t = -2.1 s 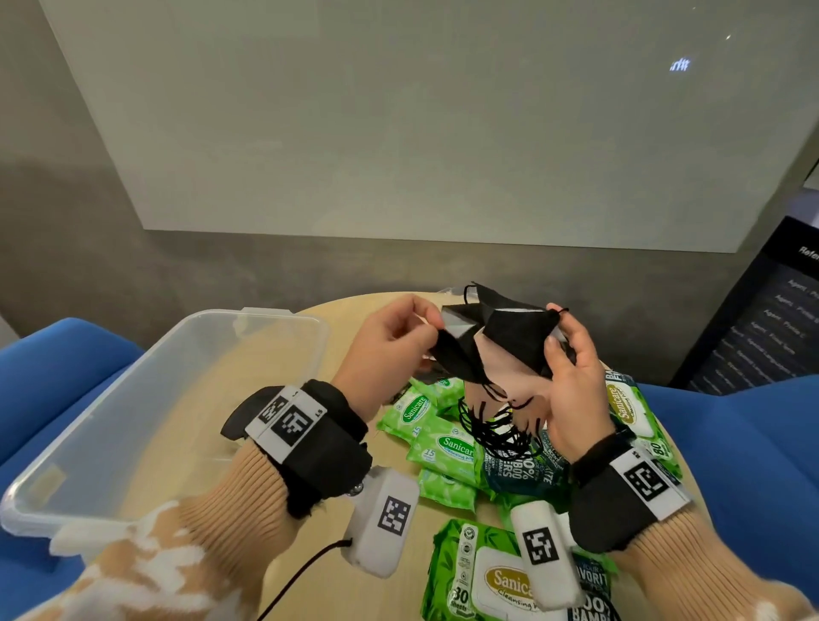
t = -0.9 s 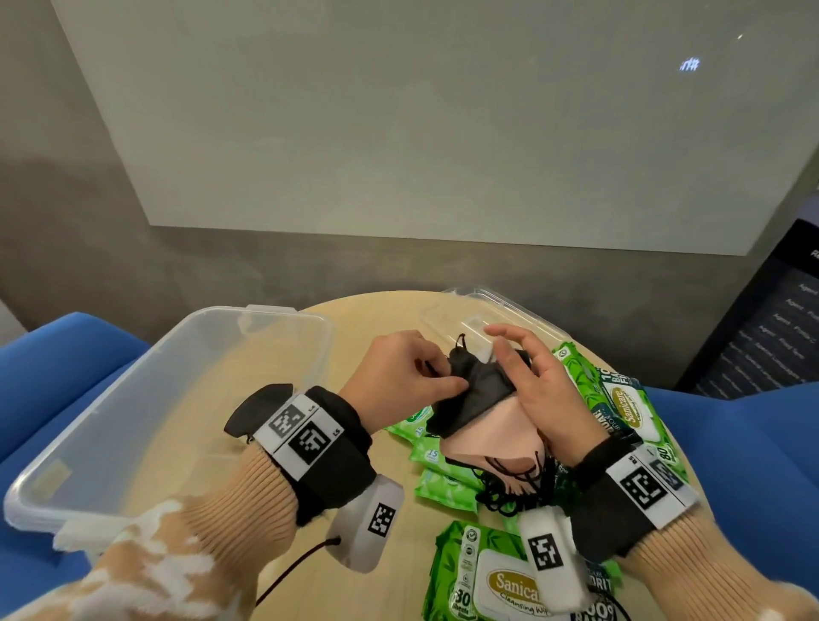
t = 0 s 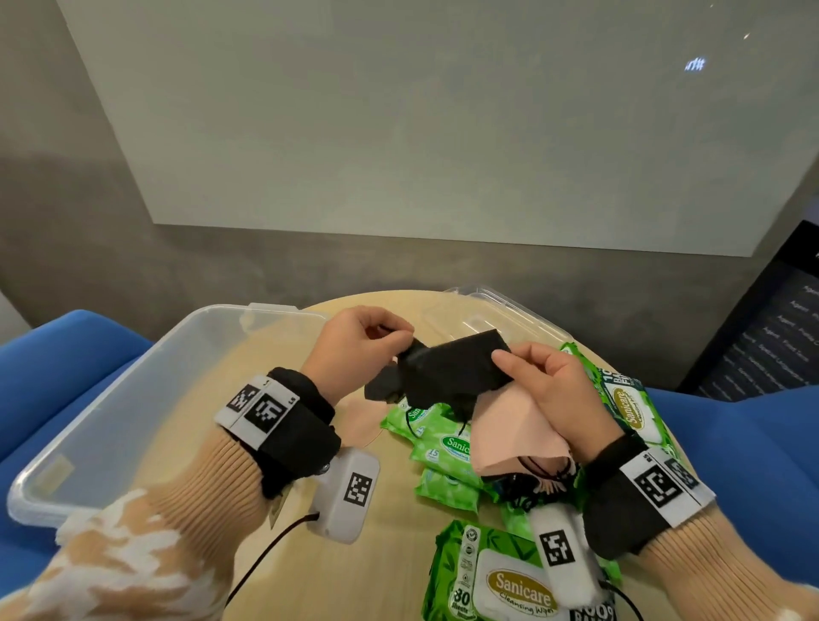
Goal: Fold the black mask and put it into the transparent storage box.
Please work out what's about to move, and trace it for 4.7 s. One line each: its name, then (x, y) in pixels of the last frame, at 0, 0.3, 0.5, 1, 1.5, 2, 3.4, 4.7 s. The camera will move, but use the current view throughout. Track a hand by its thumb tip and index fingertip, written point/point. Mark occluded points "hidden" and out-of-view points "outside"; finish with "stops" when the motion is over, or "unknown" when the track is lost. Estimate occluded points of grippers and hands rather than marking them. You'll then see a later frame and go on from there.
stack of pink masks: (517, 438) (519, 442) (533, 449) (533, 447) (518, 451) (509, 452) (526, 442) (536, 467)
black face mask: (452, 369) (464, 391) (479, 382) (425, 369) (431, 415) (434, 400) (473, 399) (438, 407)
left hand: (406, 331)/(412, 336) (482, 394)/(472, 362) (500, 425)/(484, 389) (430, 328)/(414, 348) (458, 362)/(446, 362) (459, 362)/(456, 356) (495, 361)/(498, 347) (469, 359)/(464, 359)
right hand: (492, 357)/(494, 370) (491, 355)/(481, 372) (498, 350)/(482, 367) (498, 372)/(507, 350) (484, 377)/(485, 358) (462, 386)/(470, 347) (492, 358)/(491, 328) (480, 378)/(463, 334)

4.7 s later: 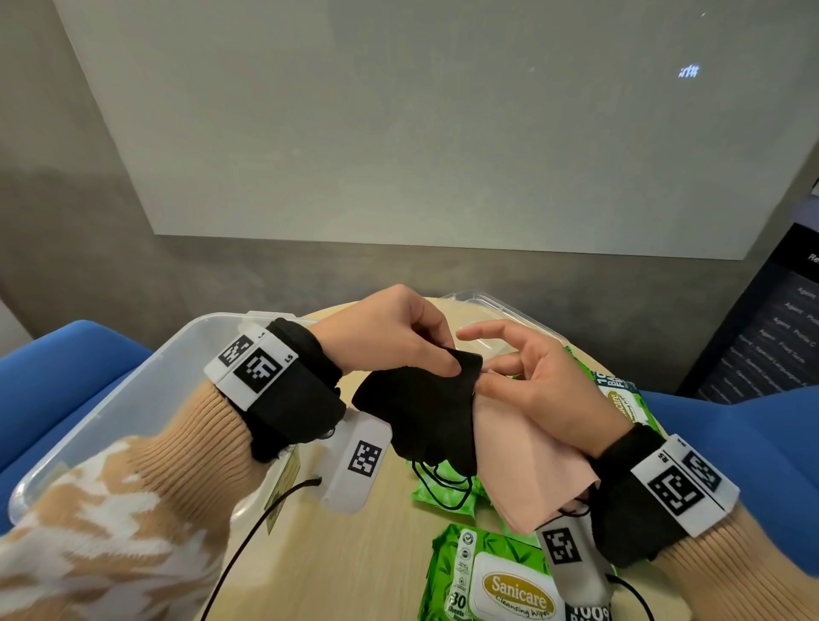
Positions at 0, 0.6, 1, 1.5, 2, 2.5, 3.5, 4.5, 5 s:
stack of pink masks: (525, 467) (519, 451) (521, 448) (485, 390) (455, 401) (453, 398) (460, 386) (467, 377) (458, 386)
black face mask: (429, 410) (427, 391) (434, 391) (390, 323) (471, 323) (486, 363) (491, 326) hidden hidden
left hand: (459, 363)/(454, 363) (459, 344)/(449, 348) (467, 345)/(447, 332) (382, 297)/(400, 292) (461, 369)/(457, 359) (447, 358)/(464, 330) (470, 340)/(467, 308) (417, 424)/(447, 327) (472, 353)/(471, 289)
right hand: (471, 381)/(453, 338) (477, 360)/(467, 310) (482, 358)/(475, 304) (480, 344)/(524, 259) (463, 353)/(491, 257) (477, 356)/(472, 295) (482, 331)/(494, 276) (483, 336)/(487, 307) (479, 337)/(476, 298)

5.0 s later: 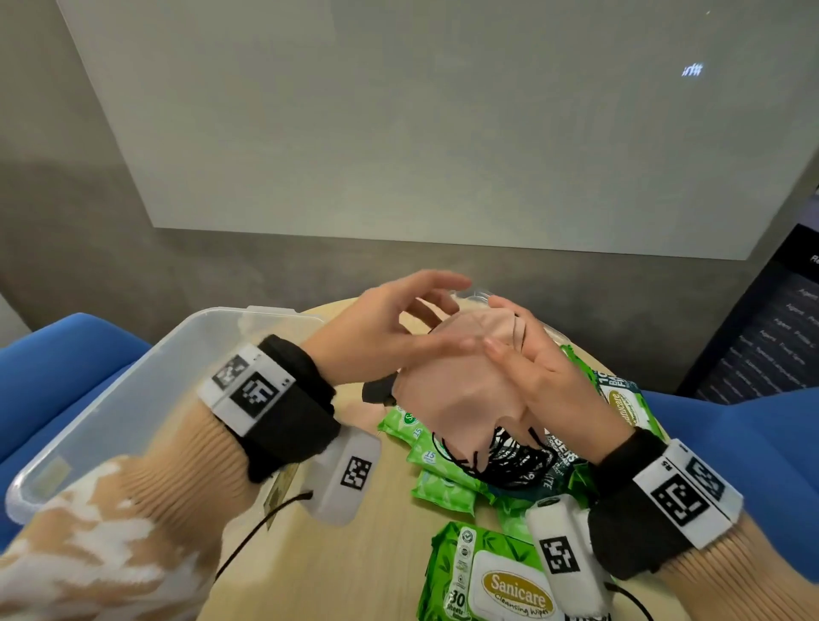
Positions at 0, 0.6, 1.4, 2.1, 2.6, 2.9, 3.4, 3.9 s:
stack of pink masks: (461, 384) (464, 386) (466, 395) (444, 361) (430, 337) (414, 333) (420, 328) (457, 384)
left hand: (475, 351)/(475, 286) (468, 326)/(465, 314) (471, 323)/(461, 332) (455, 331)/(457, 273) (422, 307)/(430, 272) (405, 302)/(410, 264) (410, 298)/(411, 259) (456, 338)/(469, 298)
right hand: (483, 335)/(480, 295) (512, 336)/(483, 278) (494, 334)/(482, 278) (472, 347)/(520, 266) (497, 346)/(508, 306) (498, 364)/(488, 335) (503, 349)/(501, 323) (445, 352)/(467, 320)

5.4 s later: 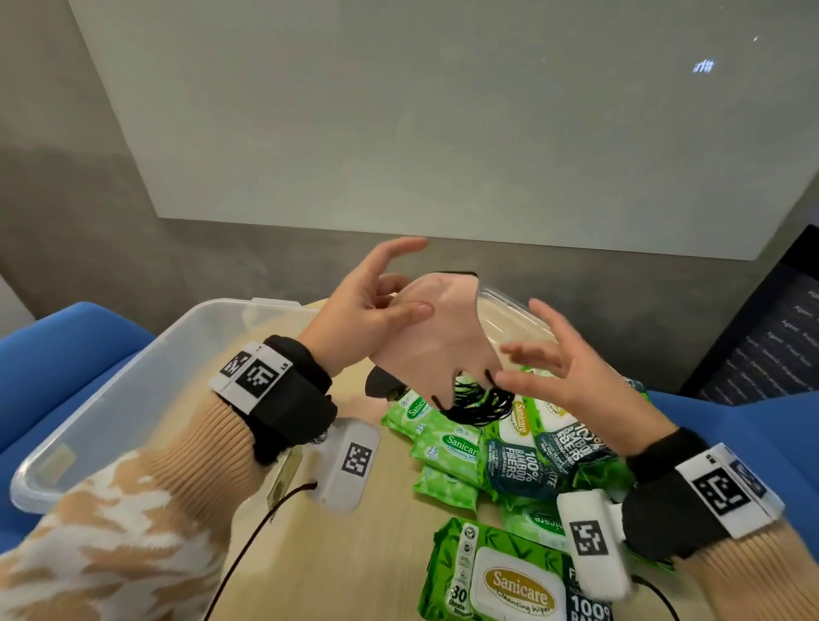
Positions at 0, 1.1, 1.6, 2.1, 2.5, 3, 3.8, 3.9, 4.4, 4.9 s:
stack of pink masks: (439, 339) (510, 358) (530, 353) (521, 356) (513, 362) (520, 370) (534, 350) (522, 359) (473, 402) (501, 378)
black face mask: (383, 383) (383, 383) (404, 356) (410, 352) (410, 363) (432, 295) (488, 334) (502, 339) (500, 354) (435, 299)
black face mask: hidden (439, 364) (439, 364) (427, 359) (417, 367) (437, 296) (498, 346) (508, 350) (508, 365) (445, 312)
left hand: (432, 305)/(428, 243) (424, 336)/(435, 322) (423, 370)/(389, 371) (426, 364)/(397, 375) (405, 395)/(394, 397) (430, 320)/(432, 315) (455, 389)/(497, 335) (457, 394)/(494, 348) (481, 349)/(461, 342) (423, 290)/(417, 291)
right hand: (494, 380)/(520, 293) (531, 343)/(515, 329) (546, 341)/(533, 323) (537, 347)/(526, 332) (529, 354)/(520, 337) (532, 363)/(523, 343) (497, 355)/(506, 316) (499, 354)/(494, 325) (470, 367)/(489, 375) (538, 304)/(487, 322)

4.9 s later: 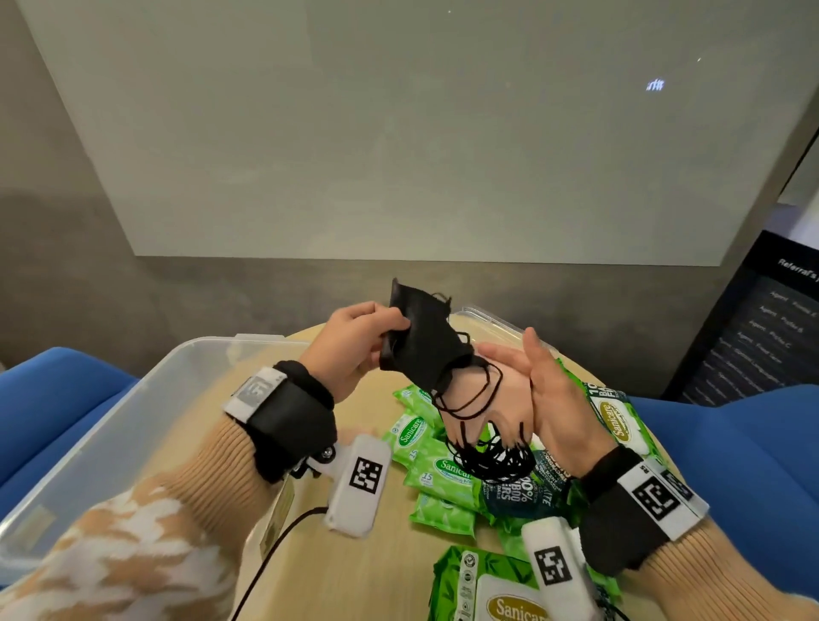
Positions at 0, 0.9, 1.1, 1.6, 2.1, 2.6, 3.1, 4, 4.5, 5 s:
stack of pink masks: (489, 403) (512, 373) (521, 359) (500, 351) (516, 351) (497, 392) (512, 367) (491, 388) (484, 387) (500, 389)
black face mask: (420, 339) (410, 347) (424, 378) (445, 396) (378, 361) (434, 444) (412, 368) (436, 441) (433, 458) (443, 451)
black face mask: (430, 342) (422, 345) (435, 381) (464, 402) (482, 386) (472, 431) (486, 409) (458, 442) (455, 455) (460, 447)
left hand: (408, 321)/(401, 323) (402, 318)/(407, 312) (421, 342)/(434, 336) (443, 355)/(453, 356) (399, 339)/(404, 332) (470, 397)/(475, 387) (372, 325)/(421, 333) (453, 400)/(454, 393) (457, 414)/(454, 403) (464, 426)/(477, 385)
right hand: (519, 329)/(472, 348) (515, 340)/(517, 325) (519, 333)/(522, 314) (480, 368)/(489, 321) (514, 360)/(516, 322) (485, 390)/(463, 353) (516, 383)/(500, 341) (483, 395)/(456, 351) (479, 401)/(450, 351) (477, 397)/(457, 336)

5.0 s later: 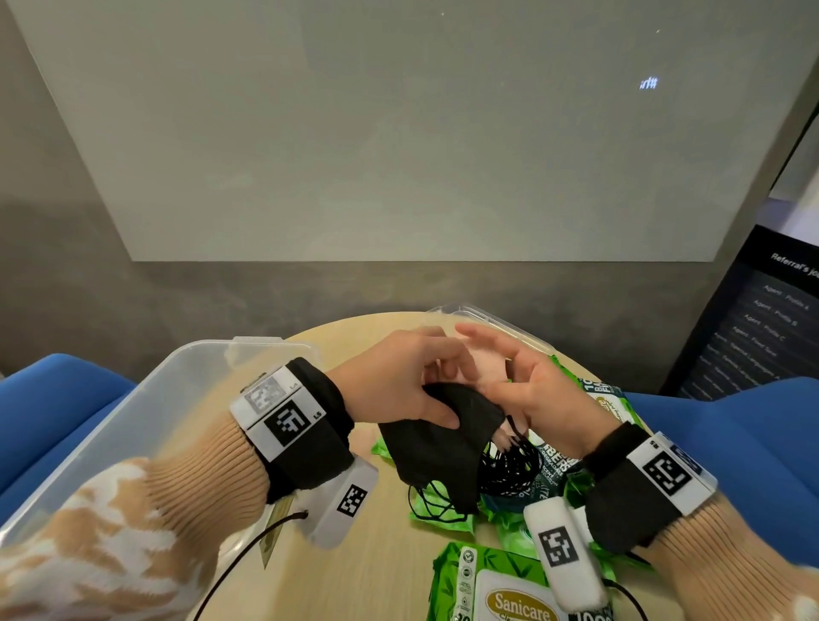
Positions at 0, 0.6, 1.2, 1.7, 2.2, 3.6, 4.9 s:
stack of pink masks: (493, 384) (499, 383) (430, 402) (442, 397) (441, 396) (474, 395) (499, 396)
black face mask: (438, 446) (393, 376) (451, 340) (465, 339) (470, 339) hidden hidden
black face mask: (454, 442) (405, 378) (458, 341) (472, 341) (475, 342) hidden hidden
single pink mask: (352, 453) (352, 453) hidden hidden hidden (372, 429) (424, 360)
left hand: (458, 421)/(470, 381) (392, 341)/(385, 322) (447, 380)/(435, 361) (451, 369)/(444, 355) (449, 363)/(442, 343) (391, 431)/(383, 410) (405, 342)/(413, 331)
right hand: (471, 393)/(451, 334) (501, 379)/(541, 283) (439, 389)/(478, 288) (464, 351)/(479, 288) (473, 352)/(481, 275) (489, 376)/(473, 359) (501, 378)/(491, 349)

